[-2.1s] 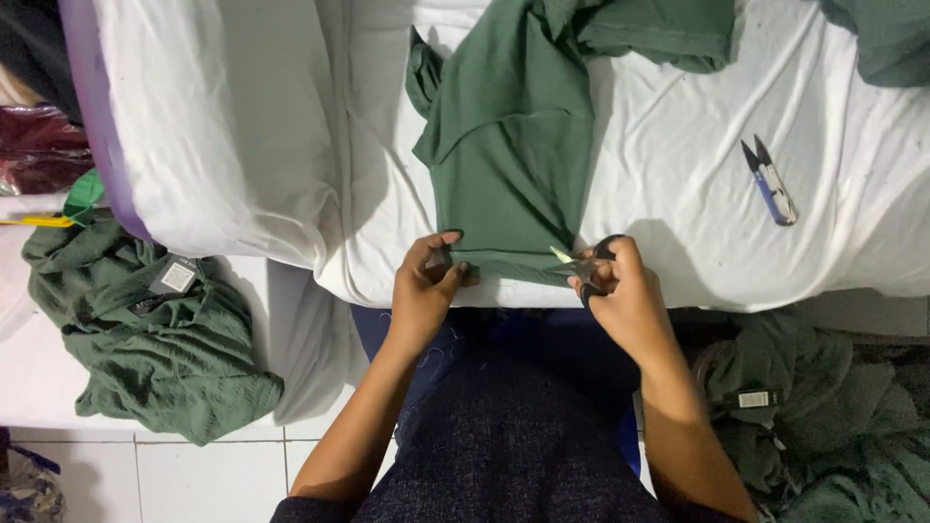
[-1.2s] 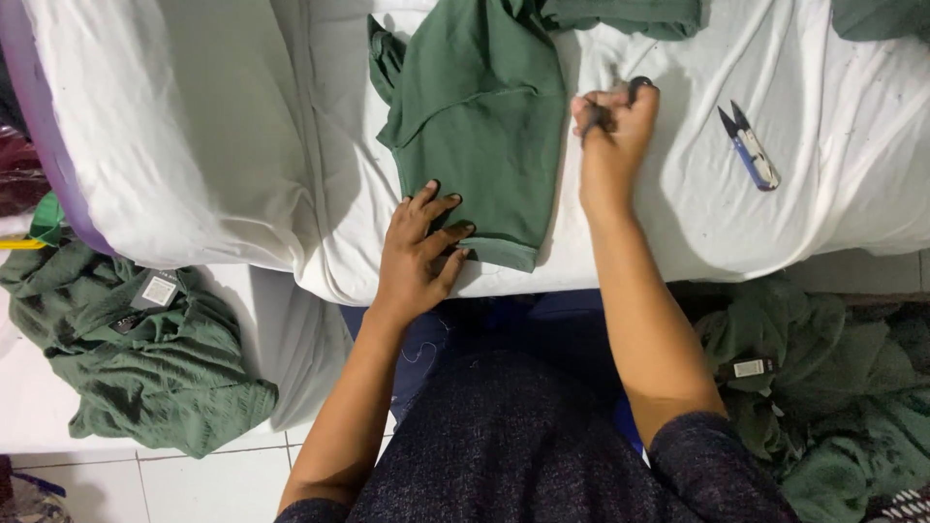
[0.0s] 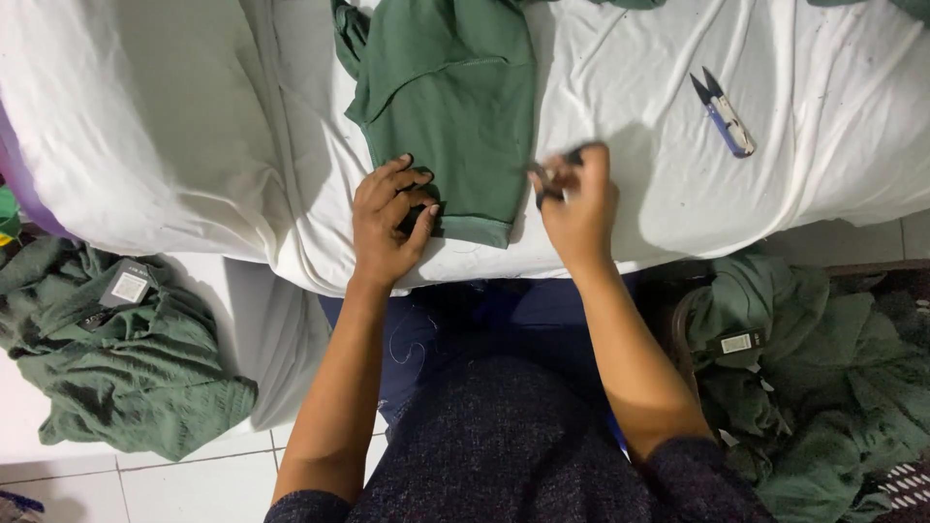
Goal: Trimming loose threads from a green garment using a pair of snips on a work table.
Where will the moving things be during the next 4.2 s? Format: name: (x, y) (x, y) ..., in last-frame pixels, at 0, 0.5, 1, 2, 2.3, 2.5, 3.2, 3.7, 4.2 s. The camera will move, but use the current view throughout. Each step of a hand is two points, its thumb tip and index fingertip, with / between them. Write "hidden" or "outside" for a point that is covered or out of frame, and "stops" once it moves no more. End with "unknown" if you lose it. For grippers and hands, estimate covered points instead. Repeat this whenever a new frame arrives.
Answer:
green collared shirt: (448, 76) (448, 76) (447, 97) (451, 101) (451, 110) (447, 105) (450, 93) (451, 102) (452, 103)
black-handled scissors: (557, 176) (592, 146) (522, 239) (565, 234) (531, 249) (497, 252) (537, 257) (532, 212) (514, 227)
left hand: (438, 202)/(432, 207) (436, 201)/(431, 205) (434, 205)/(434, 209) (444, 196)/(451, 168) (418, 235)/(411, 211) (413, 224)/(406, 203) (409, 240)/(406, 238) (444, 207)/(441, 206) (438, 188)/(455, 193)
right hand: (531, 176)/(560, 163) (556, 134)/(595, 138) (515, 236)/(523, 222) (530, 240)/(557, 218) (517, 243)/(531, 231) (488, 235)/(506, 230) (537, 242)/(540, 240) (526, 211)/(534, 204) (511, 210)/(507, 203)

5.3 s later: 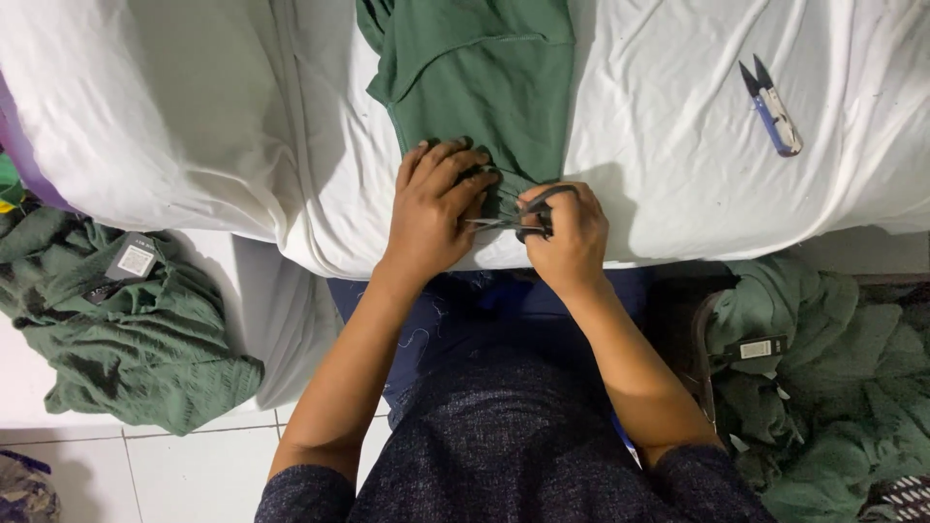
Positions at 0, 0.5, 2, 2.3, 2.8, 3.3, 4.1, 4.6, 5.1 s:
green collared shirt: (480, 70) (478, 59) outside outside (460, 54) (463, 50) (488, 68) (487, 71) (488, 63)
black-handled scissors: (523, 218) (602, 248) hidden outside (520, 169) (664, 145) (764, 211) (763, 128) (753, 69)
left hand: (483, 184)/(497, 178) (467, 202)/(486, 190) outside (303, 45)/(237, 11) (396, 210)/(379, 200) (374, 186)/(351, 173) (397, 279)/(409, 248) (425, 162)/(430, 138) (355, 169)/(394, 128)
right hand: (531, 195)/(532, 199) (560, 246)/(590, 247) outside outside (532, 175)/(544, 147) (617, 142)/(661, 115) (732, 165)/(782, 174) (710, 125)/(769, 127) (701, 53)/(783, 43)

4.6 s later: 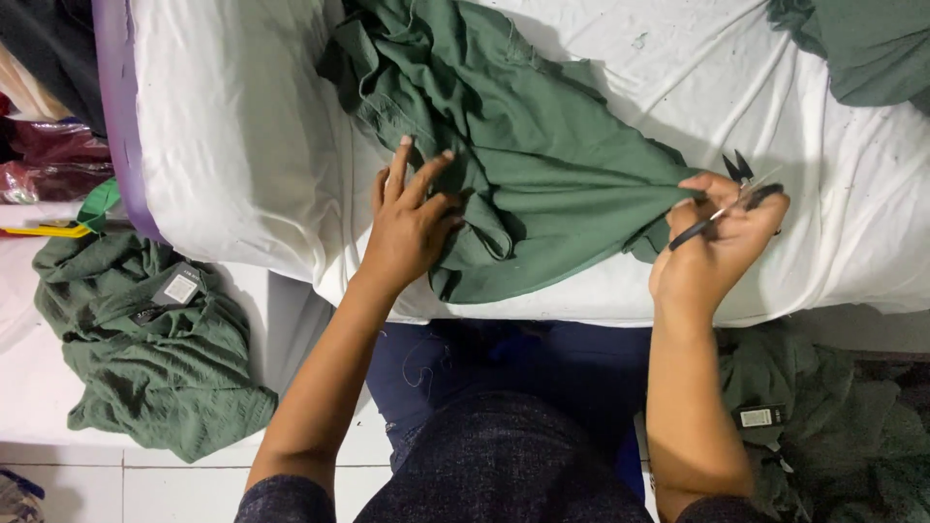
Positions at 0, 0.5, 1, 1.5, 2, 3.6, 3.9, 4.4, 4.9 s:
green collared shirt: (509, 153) (512, 147) (499, 171) (490, 176) (495, 193) (495, 94) (526, 173) stops
black-handled scissors: (729, 209) (718, 165) (612, 198) (633, 213) (734, 215) (927, 231) (756, 292) (703, 249) (606, 231)
left hand: (452, 220)/(458, 200) (394, 221)/(432, 192) (404, 308)/(402, 293) (389, 231)/(376, 210) (330, 144)/(335, 139) (158, 202)/(165, 221) (299, 294)/(298, 322) (351, 283)/(318, 260) (364, 249)/(354, 211)
right hand: (688, 204)/(734, 209) (678, 150)/(738, 148) (585, 208)/(636, 198) (604, 204)/(645, 206) (685, 189)/(738, 193) (912, 188)/(892, 162) (718, 286)/(748, 289) (679, 251)/(721, 237) (573, 247)/(621, 200)

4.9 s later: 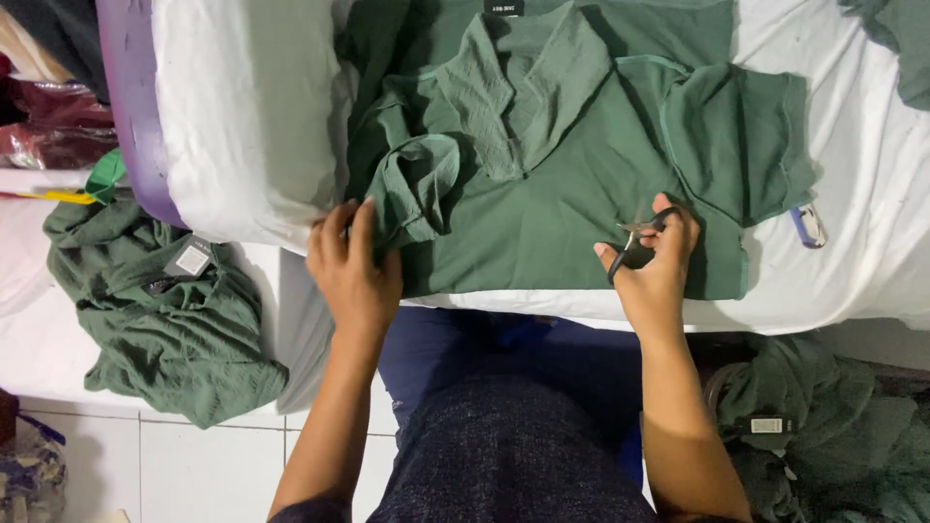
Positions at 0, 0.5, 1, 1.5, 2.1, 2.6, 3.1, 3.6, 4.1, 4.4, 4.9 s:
black-handled scissors: (638, 237) (536, 236) (583, 234) (656, 206) (408, 23) (509, 77) (700, 193) (632, 15) outside (658, 19) (529, 67)
left hand: (379, 242)/(372, 204) (446, 275)/(470, 261) (332, 249)/(320, 243) (399, 157)/(406, 132) (453, 126)/(447, 99) (447, 127)/(446, 98) (443, 200)/(451, 223) (438, 29)/outside (578, 42)/(573, 32) (540, 15)/(536, 18) (505, 63)/(492, 70)
right hand: (600, 251)/(659, 205) (496, 238)/(536, 202) (548, 241)/(581, 227) (623, 202)/(678, 168) (429, 55)/(436, 23) (481, 82)/(508, 75) (663, 183)/(710, 173) (608, 42)/(641, 1) (633, 11)/outside (626, 26)/(664, 12) (545, 87)/(551, 57)

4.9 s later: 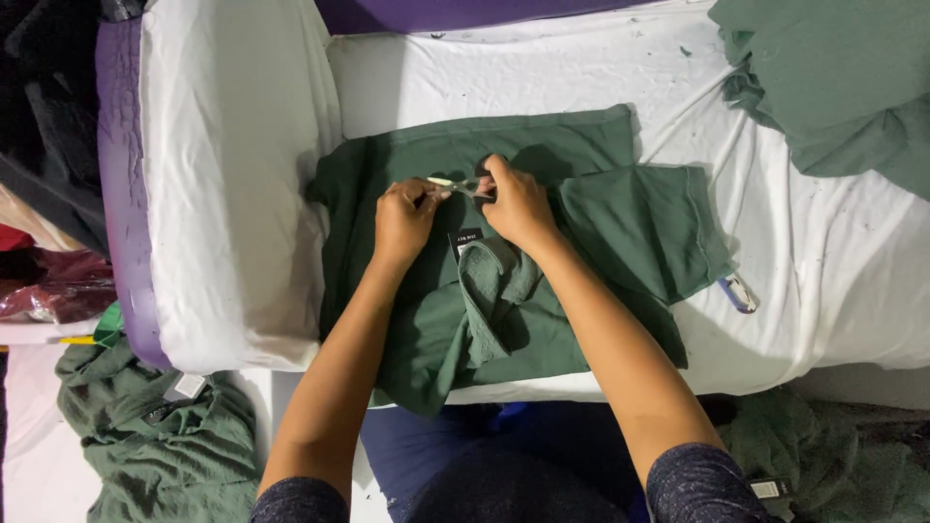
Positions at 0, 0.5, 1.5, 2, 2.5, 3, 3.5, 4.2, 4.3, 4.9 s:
green collared shirt: (509, 261) (509, 261) (509, 256) (510, 257) (437, 102) (474, 235) (479, 235) (479, 249) (472, 251) (508, 283)
black-handled scissors: (469, 187) (534, 224) (580, 119) (609, 98) (659, 197) (734, 345) (574, 302) (637, 358) (568, 349) (582, 382)
left hand: (447, 191)/(437, 196) (469, 217)/(458, 220) (382, 147)/(374, 127) (360, 146)/(352, 145) outside (361, 403)/(363, 379) (437, 311)/(436, 315) (445, 307)/(450, 302) (480, 359)/(484, 341) (466, 340)/(459, 329)
right hand: (486, 201)/(487, 178) (509, 234)/(529, 216) (575, 140)/(605, 116) (618, 125)/(640, 98) unknown

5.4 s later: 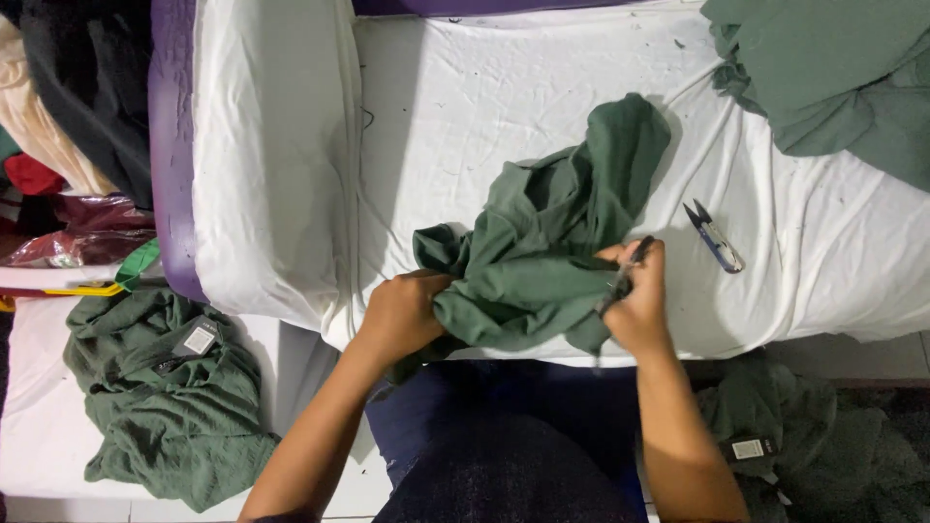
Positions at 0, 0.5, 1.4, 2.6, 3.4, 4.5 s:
green collared shirt: (538, 247) (515, 263) (508, 233) (499, 211) (490, 235) (495, 238)
black-handled scissors: (625, 275) (693, 184) (538, 248) (678, 106) (620, 239) (608, 254)
left hand: (453, 314)/(457, 288) (398, 226)/(406, 199) (496, 238)/(497, 235) (424, 122)/(430, 126) (500, 224)/(493, 214) (493, 216)/(488, 209)
right hand: (590, 283)/(630, 265) (643, 225)/(684, 182) (547, 267)/(564, 237) (611, 111)/(655, 113) (601, 244)/(634, 232) (574, 245)/(612, 234)

